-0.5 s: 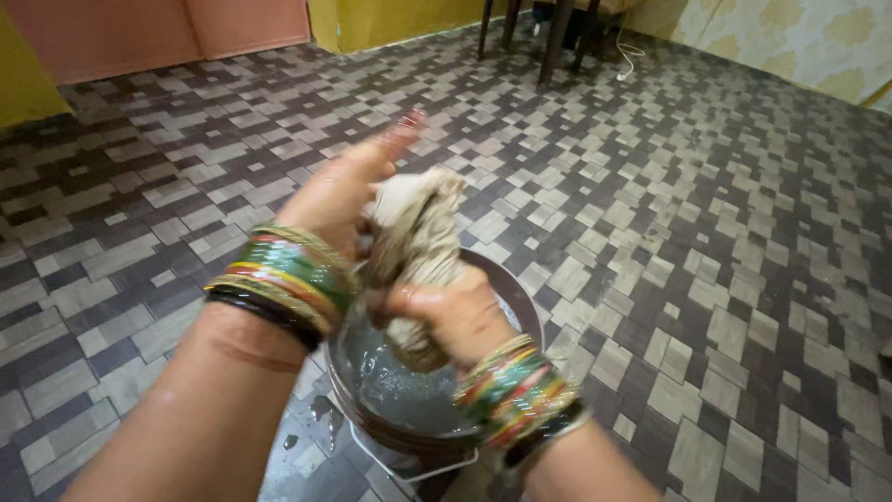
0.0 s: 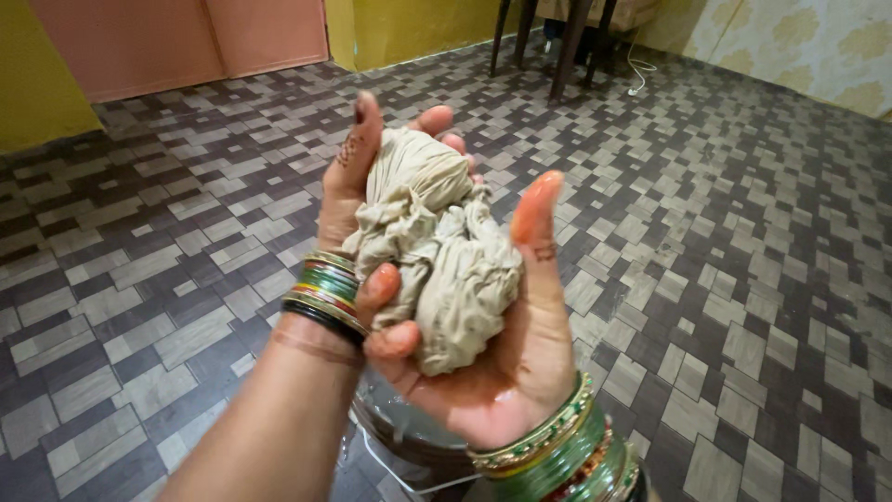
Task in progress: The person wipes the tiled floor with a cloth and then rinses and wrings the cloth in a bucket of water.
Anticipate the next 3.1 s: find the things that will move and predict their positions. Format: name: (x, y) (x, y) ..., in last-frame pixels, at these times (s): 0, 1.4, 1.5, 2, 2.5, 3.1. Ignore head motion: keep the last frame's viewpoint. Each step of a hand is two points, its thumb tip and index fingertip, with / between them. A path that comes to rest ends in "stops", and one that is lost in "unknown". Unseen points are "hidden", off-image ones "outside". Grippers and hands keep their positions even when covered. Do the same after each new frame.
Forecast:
wet beige cloth: (432, 248) (400, 278) (415, 269) (403, 246) (410, 246) (437, 274)
left hand: (341, 95)/(439, 110) (410, 142)/(400, 186) (358, 107)/(401, 164) (249, 36)/(379, 95) (468, 73)/(434, 132) (475, 174)/(446, 202)
right hand: (551, 186)/(423, 179) (386, 309)/(396, 301) (401, 271)/(377, 282) (515, 194)/(393, 230) (388, 321)/(384, 293) (397, 282)/(435, 252)

